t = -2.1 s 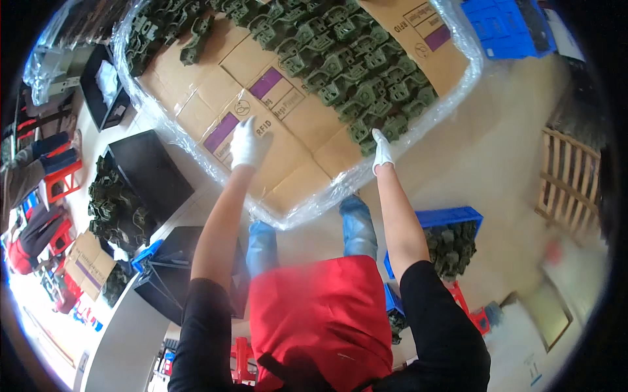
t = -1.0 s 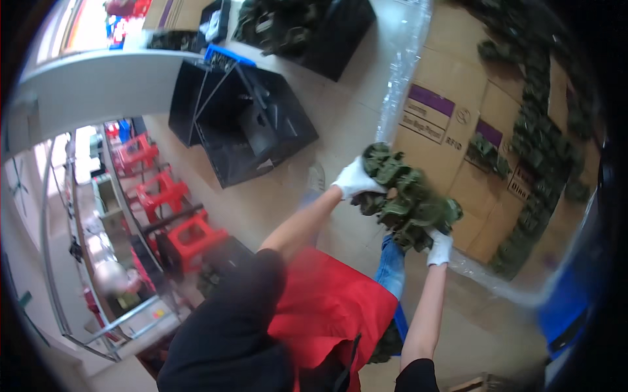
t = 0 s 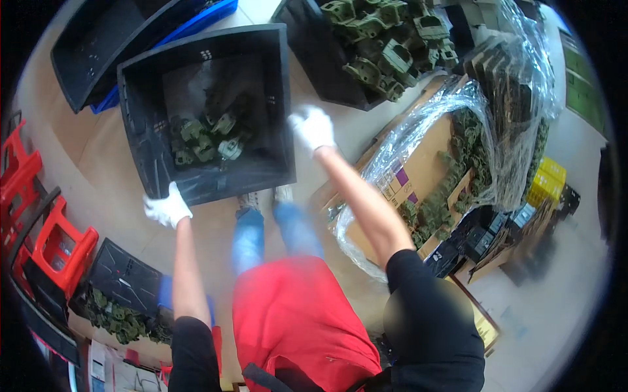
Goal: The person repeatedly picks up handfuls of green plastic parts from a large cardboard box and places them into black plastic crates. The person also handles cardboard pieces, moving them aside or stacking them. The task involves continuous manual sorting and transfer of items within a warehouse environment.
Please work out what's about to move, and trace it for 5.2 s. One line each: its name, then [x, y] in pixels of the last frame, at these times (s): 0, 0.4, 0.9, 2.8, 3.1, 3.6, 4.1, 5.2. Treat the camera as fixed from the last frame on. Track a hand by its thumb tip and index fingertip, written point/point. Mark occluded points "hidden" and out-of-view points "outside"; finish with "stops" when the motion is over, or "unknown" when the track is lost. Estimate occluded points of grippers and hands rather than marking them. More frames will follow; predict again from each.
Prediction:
black plastic crate: [208, 116] [220, 123] [187, 188] [198, 259] stops
black crate full of green parts: [368, 49] [375, 43] [331, 55] [232, 157] stops
green plastic part: hidden hidden hidden hidden hidden hidden [368, 267] [387, 257]
green plastic part: hidden hidden hidden [447, 252] [447, 252] [447, 252] hidden [436, 239]
left hand: [172, 184]/[144, 197] [201, 186]/[203, 182] [169, 248]/[171, 240] [247, 300]/[243, 296] [319, 299]/[312, 291] [373, 279]/[381, 270] [370, 274]/[369, 268] [394, 258]/[385, 255]
right hand: [295, 117]/[298, 113] [334, 45]/[341, 42] [314, 72]/[320, 58] [352, 296]/[349, 294] [370, 297]/[368, 296] [388, 272]/[387, 272] [395, 268]/[392, 267] [434, 241]/[438, 234]

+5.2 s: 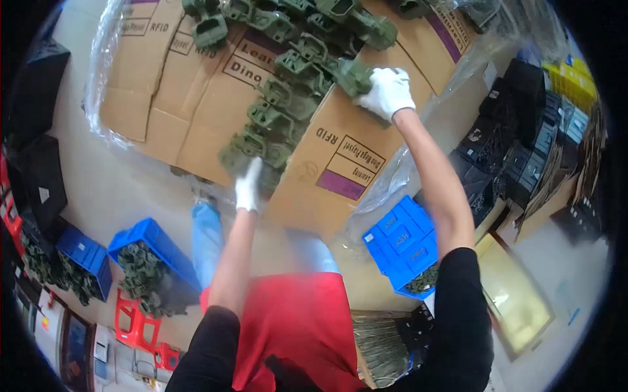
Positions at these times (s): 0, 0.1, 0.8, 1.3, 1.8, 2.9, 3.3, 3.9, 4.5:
narrow cardboard piece: [339, 167] [339, 167] [339, 167] [372, 139] [433, 145] [362, 143] [362, 143] hidden hidden
green plastic part: [245, 165] [229, 156] [220, 176] [215, 157] [221, 165] hidden hidden hidden hidden
green plastic part: [361, 86] [344, 70] [253, 102] [236, 120] [236, 120] [209, 120] hidden hidden hidden
bunch of green plastic parts: hidden hidden [293, 82] [293, 82] [293, 82] [298, 111] [268, 148] [239, 130] [269, 117]
left hand: [254, 163]/[251, 164] [236, 151]/[231, 149] [223, 174]/[226, 167] [230, 154]/[215, 161] [229, 162]/[212, 157] [212, 112]/[207, 109] [243, 207]/[238, 197] [171, 148]/[186, 130] [208, 146]/[216, 123]
right hand: [359, 97]/[369, 79] [345, 76]/[363, 60] [258, 114]/[280, 89] [299, 185]/[315, 180] [390, 166]/[400, 156] [325, 97]/[338, 61] [303, 108]/[312, 81] [298, 99]/[315, 77] [308, 101]/[304, 98]

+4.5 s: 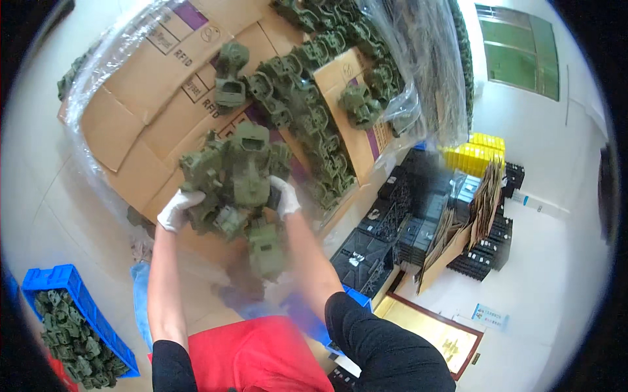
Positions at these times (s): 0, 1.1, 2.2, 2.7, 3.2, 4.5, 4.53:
bunch of green plastic parts: hidden hidden hidden [208, 260] [208, 260] [198, 251] [197, 247]

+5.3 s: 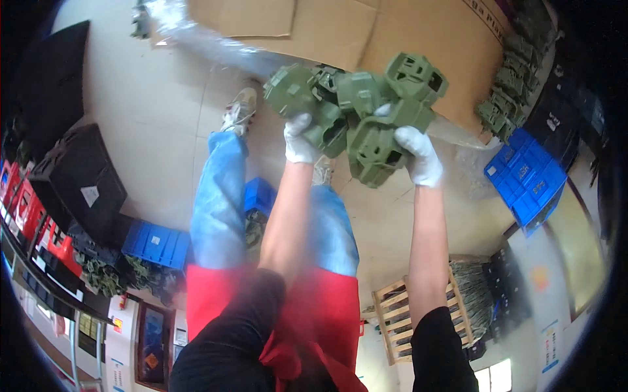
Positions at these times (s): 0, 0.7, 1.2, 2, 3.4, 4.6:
bunch of green plastic parts: [355, 113] [63, 261] [42, 228] hidden hidden hidden
left hand: [309, 119]/[315, 86] [74, 274]/[72, 252] [78, 231]/[85, 225] unknown
right hand: [402, 131]/[382, 111] [50, 259]/[52, 248] [44, 217]/[52, 204] outside unknown

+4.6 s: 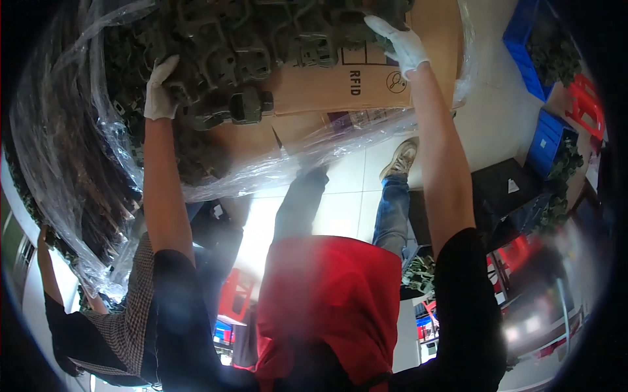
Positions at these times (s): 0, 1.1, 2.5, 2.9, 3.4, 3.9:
bunch of green plastic parts: [270, 49] [304, 58] [484, 228] [507, 215] stops
left hand: [171, 63]/[179, 54] [181, 34]/[207, 19] [519, 229]/[512, 206] [533, 221]/[527, 209] [444, 169]/[426, 161] [343, 234]/[332, 233]
right hand: [376, 26]/[373, 20] [390, 42]/[375, 33] [484, 267]/[485, 262] [495, 249]/[490, 239] [471, 227]/[465, 220] [478, 212]/[475, 212]

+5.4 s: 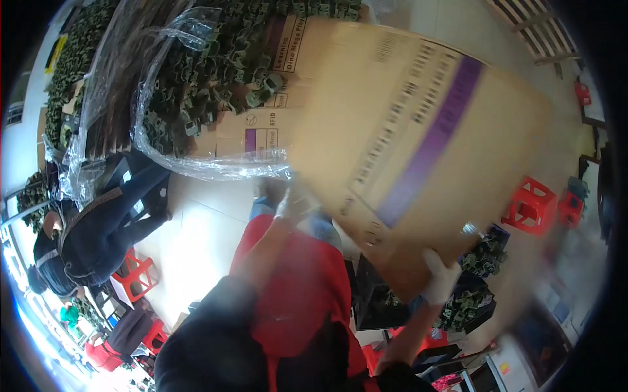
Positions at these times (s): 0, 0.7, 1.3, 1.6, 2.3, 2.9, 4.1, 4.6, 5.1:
large printed cardboard sheet: [412, 152] [500, 213] [550, 114] [524, 40] outside outside hidden hidden hidden
left hand: [290, 187]/[305, 193] [305, 182]/[304, 181] [384, 135]/[373, 134] [386, 63]/[377, 72] outside [294, 1]/[295, 6] outside unknown
right hand: [428, 251]/[432, 242] [487, 262]/[491, 255] [548, 160]/[548, 157] [535, 64]/[540, 73] [490, 3]/[495, 10] outside unknown

